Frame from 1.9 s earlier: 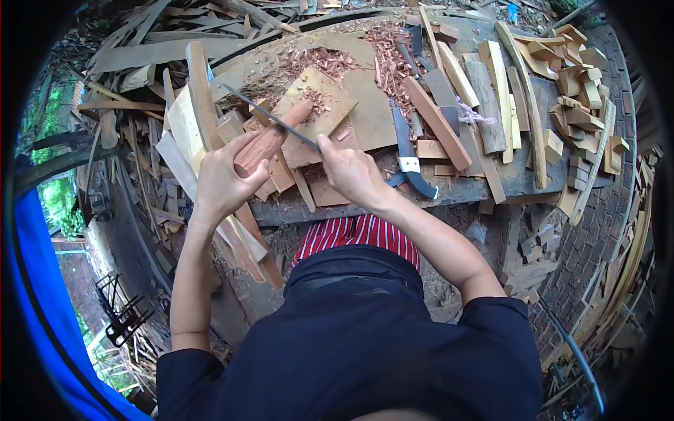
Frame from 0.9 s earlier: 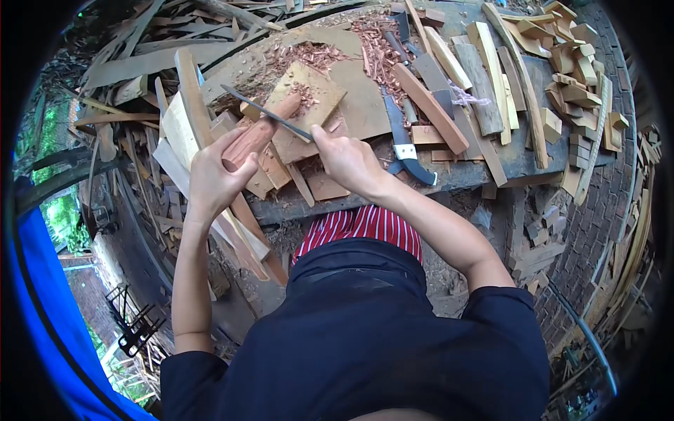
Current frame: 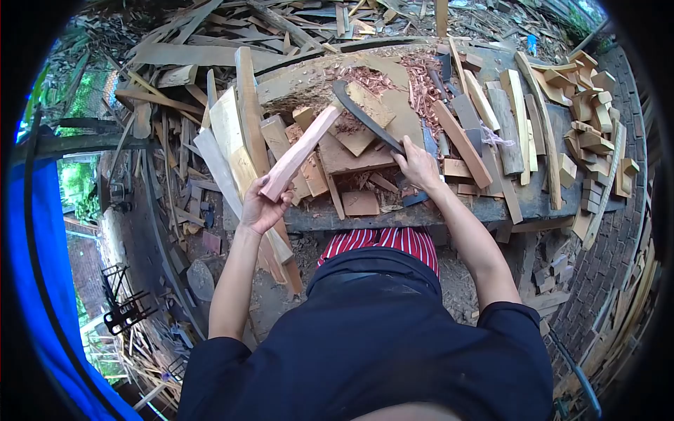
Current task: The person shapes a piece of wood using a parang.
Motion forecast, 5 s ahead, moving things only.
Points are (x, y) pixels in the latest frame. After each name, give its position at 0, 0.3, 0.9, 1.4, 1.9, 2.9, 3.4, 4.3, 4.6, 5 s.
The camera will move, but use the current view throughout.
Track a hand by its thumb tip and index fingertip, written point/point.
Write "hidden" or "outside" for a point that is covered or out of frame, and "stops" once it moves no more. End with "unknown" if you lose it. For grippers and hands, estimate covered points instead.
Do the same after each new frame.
reddish wooden stick: (300, 153) (298, 177) (321, 162) (329, 152) (315, 156) (324, 116) (336, 123) (349, 122) (346, 113) (332, 105)
parang with dark hooked blade: (369, 123) (371, 133) (371, 133) (371, 133) (374, 126) (390, 117) (349, 117) (361, 123) (361, 119) (365, 99)
left hand: (265, 175)/(289, 169) (251, 198)/(276, 193) (310, 162)/(321, 149) (328, 148)/(335, 148) (307, 171)/(317, 154) (289, 69)/(304, 91) (296, 91)/(311, 106) (315, 99)/(337, 112) (301, 86)/(324, 103) (288, 80)/(281, 74)
right hand: (395, 155)/(404, 145) (348, 158)/(347, 127) (367, 165)/(369, 190) (351, 173)/(344, 189) (401, 169)/(411, 151) (407, 157)/(408, 149) (376, 156)/(375, 141) (381, 155)/(384, 148) (382, 150)/(387, 151) (388, 139)/(393, 131)

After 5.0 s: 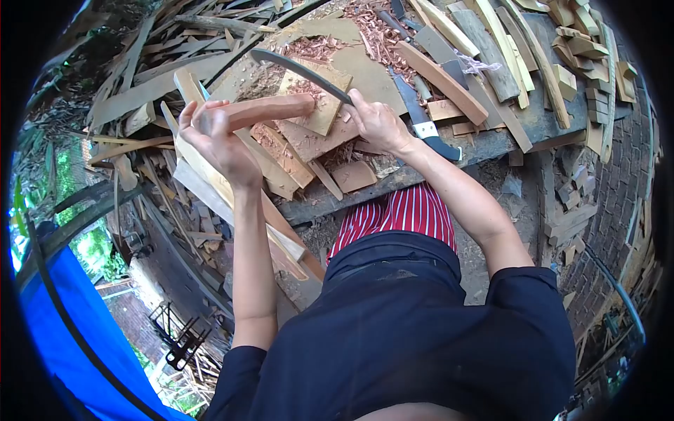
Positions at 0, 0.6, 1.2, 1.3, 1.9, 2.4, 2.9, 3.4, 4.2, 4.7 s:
reddish wooden stick: (261, 111) (282, 125) (287, 130) (284, 129) (279, 128) (279, 130) (270, 127) (278, 124) (261, 119) (273, 116)
parang with dark hooked blade: (309, 76) (291, 108) (318, 105) (296, 117) (307, 107) (280, 126) (284, 113) (269, 120) stops
left hand: (197, 114)/(195, 105) (282, 117)/(244, 123) (275, 133)/(244, 137) (267, 126)/(242, 134) (267, 125)/(243, 132) (245, 136)/(231, 143) (233, 126)/(224, 137) (247, 125)/(233, 134) (211, 118)/(212, 131) (229, 110)/(228, 125)
right hand: (350, 109)/(353, 97) (353, 136)/(346, 121) (361, 133)/(353, 116) (349, 148)/(340, 130) (359, 135)/(346, 117) (349, 149)/(336, 136) (344, 137)/(332, 122) (344, 140)/(330, 126) (333, 142)/(319, 120) (343, 145)/(325, 123)

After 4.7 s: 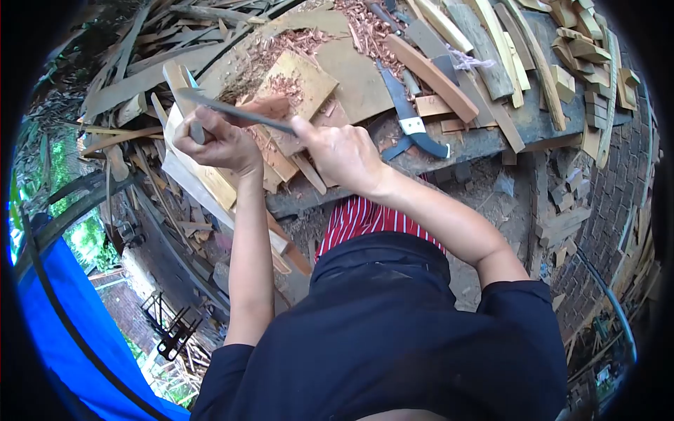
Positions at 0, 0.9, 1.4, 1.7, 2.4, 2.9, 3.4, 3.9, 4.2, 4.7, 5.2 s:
reddish wooden stick: (244, 115) (235, 120) (250, 127) (250, 154) (239, 146) (240, 153) (241, 155) (240, 159) (242, 158) (243, 157) (231, 159)
parang with dark hooked blade: (244, 114) (260, 94) (316, 79) (303, 95) (231, 164) (255, 142) (234, 157) (267, 130) (269, 126) (256, 133) (280, 106)
left hand: (200, 111)/(202, 124) (202, 108)/(196, 120) (235, 100)/(269, 103) (213, 160)/(250, 142) (233, 182)/(213, 165) (232, 183)/(212, 163) (234, 185)/(214, 164) (231, 191)/(212, 170) (229, 188)/(213, 164) (232, 192)/(218, 170) (231, 186)/(206, 157)
right hand: (318, 142)/(301, 119) (302, 127)/(296, 112) (357, 119)/(362, 113) (346, 134)/(350, 116) (305, 182)/(290, 160) (318, 164)/(312, 150) (304, 179)/(295, 159) (311, 147)/(305, 136) (307, 138)/(300, 122) (307, 150)/(299, 132) (323, 127)/(323, 116)

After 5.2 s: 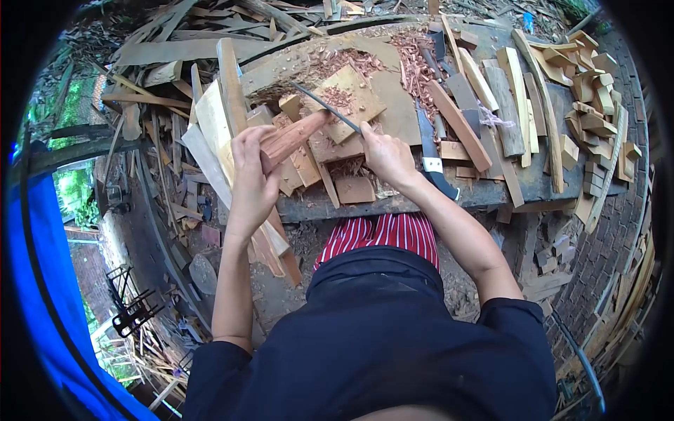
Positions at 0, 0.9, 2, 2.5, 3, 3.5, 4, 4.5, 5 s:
reddish wooden stick: (291, 139) (305, 134) (287, 127) (294, 130) (293, 119) (303, 119) (301, 123) (297, 114) (301, 117)
parang with dark hooked blade: (334, 112) (310, 132) (329, 107) (293, 125) (339, 106) (308, 114) (329, 103) (292, 113) (321, 107)
left hand: (281, 164)/(269, 128) (303, 157)/(278, 132) (298, 139)/(269, 115) (293, 144)/(263, 125) (291, 129)/(262, 117) (300, 133)/(274, 116) (299, 134)/(273, 119) (290, 126)/(256, 114) (297, 124)/(293, 106)
right hand: (367, 142)/(368, 133) (359, 161)/(356, 149) (366, 144)/(368, 133) (354, 166)/(345, 147) (369, 142)/(367, 128) (356, 155)/(353, 136) (360, 138)/(360, 126) (346, 153)/(343, 132) (358, 148)/(357, 130)

